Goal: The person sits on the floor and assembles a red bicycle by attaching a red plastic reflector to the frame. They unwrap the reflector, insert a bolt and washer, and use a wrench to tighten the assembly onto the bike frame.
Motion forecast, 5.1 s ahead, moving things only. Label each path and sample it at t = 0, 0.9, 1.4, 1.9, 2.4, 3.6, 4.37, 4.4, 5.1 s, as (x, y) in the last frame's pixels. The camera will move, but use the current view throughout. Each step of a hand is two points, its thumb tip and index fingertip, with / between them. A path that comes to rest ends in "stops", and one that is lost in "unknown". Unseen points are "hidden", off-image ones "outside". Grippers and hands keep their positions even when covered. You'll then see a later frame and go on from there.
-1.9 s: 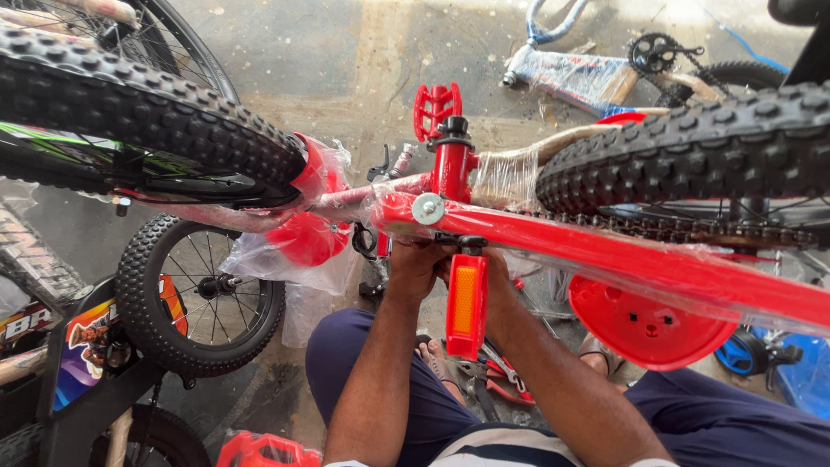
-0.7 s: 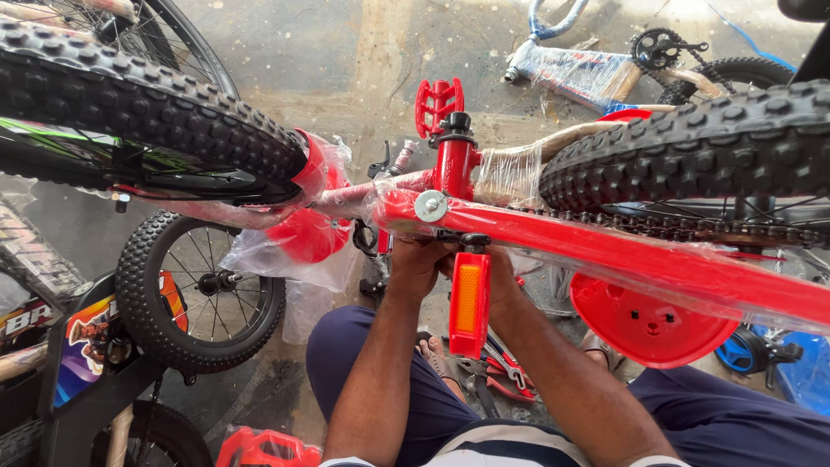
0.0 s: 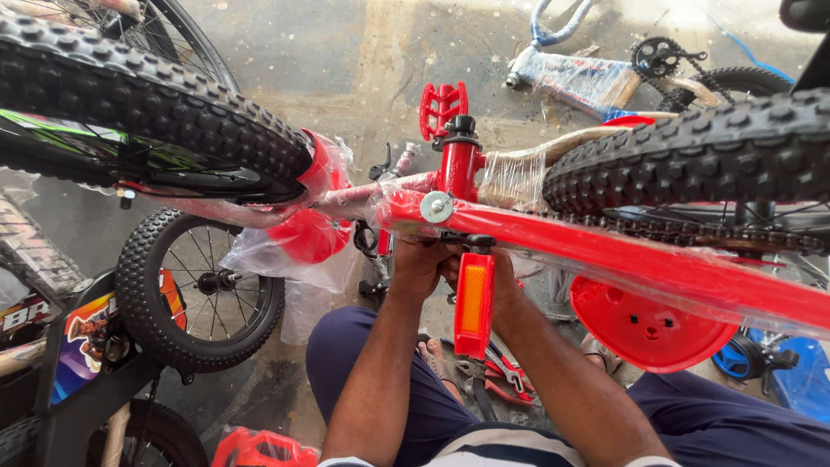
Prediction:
red plastic chain guard: (615, 257) (615, 257) (588, 239) (601, 252) (605, 258) (643, 264) (635, 272) (639, 270) (671, 289)
left hand: (457, 242)/(454, 228) (452, 243)/(442, 215) (446, 259)/(438, 230) (443, 253)/(446, 227) (450, 238)/(452, 211) (424, 222)/(452, 193) (428, 231)/(438, 201) (429, 233)/(438, 203) (587, 353)/(577, 336)
right hand: (467, 238)/(462, 249) (466, 245)/(452, 236) (502, 317)/(506, 317) (791, 328)/outside (779, 311)/outside (791, 306)/outside (781, 315)/outside (783, 314)/outside (528, 385)/(526, 367)

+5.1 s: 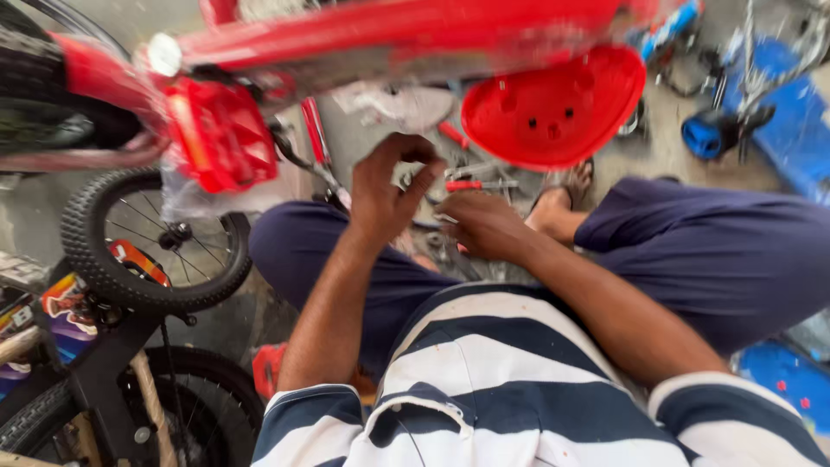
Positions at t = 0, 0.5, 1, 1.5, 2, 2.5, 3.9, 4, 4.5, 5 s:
red plastic chain guard: (415, 39) (415, 39) (415, 39) (370, 33) (362, 22) (365, 37) (386, 24) (386, 35) (406, 32) (411, 25)
red-handled screwdriver: (475, 185) (455, 185) (442, 205) (517, 180) (500, 147) (512, 157) (532, 326) (532, 326) hidden hidden
left hand: (439, 165)/(425, 153) (419, 186)/(405, 178) (435, 162)/(422, 150) (487, 1)/outside (472, 25)/outside (478, 41)/outside (521, 23)/outside (520, 23)/outside (519, 27)/outside (530, 17)/outside
right hand: (455, 230)/(447, 213) (461, 195)/(460, 190) (445, 216)/(439, 201) (514, 175)/(499, 155) (491, 147)/(472, 135) (497, 155)/(479, 136) (539, 117)/(546, 98) (616, 19)/(616, 9) outside outside

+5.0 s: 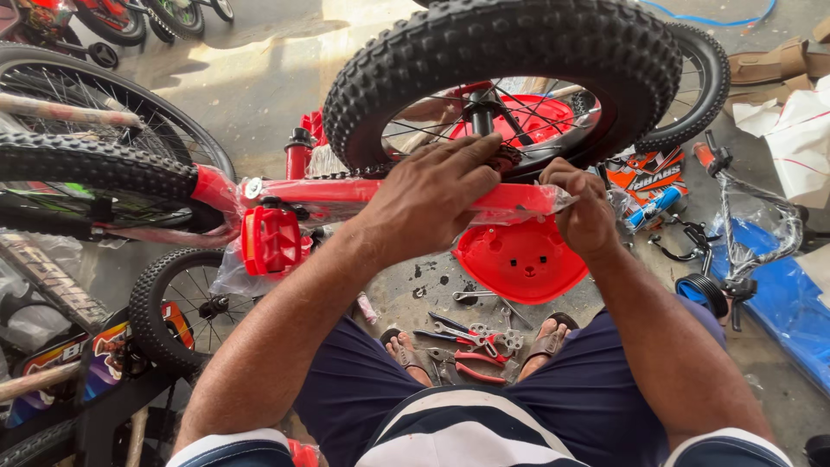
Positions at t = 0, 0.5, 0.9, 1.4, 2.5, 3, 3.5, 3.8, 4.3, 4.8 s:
red plastic chain guard: (405, 200) (403, 195) (398, 192) (400, 187) (403, 175) (401, 177) (401, 176) (408, 173) (418, 159) (428, 155)
left hand: (477, 212)/(494, 177) (487, 197)/(507, 149) (484, 198)/(502, 135) (478, 191)/(502, 133) (465, 176)/(480, 125) (450, 179)/(481, 128) (449, 190)/(477, 134) (459, 190)/(483, 135) (457, 181)/(480, 117) (364, 244)/(355, 239)
right hand: (579, 175)/(547, 204) (587, 166)/(541, 184) (534, 215)/(515, 196) (493, 209)/(493, 192) (501, 197)/(503, 189) (519, 198)/(527, 129) (498, 194)/(534, 131) (507, 189)/(543, 127) (497, 178)/(537, 115) (530, 172)/(564, 125)

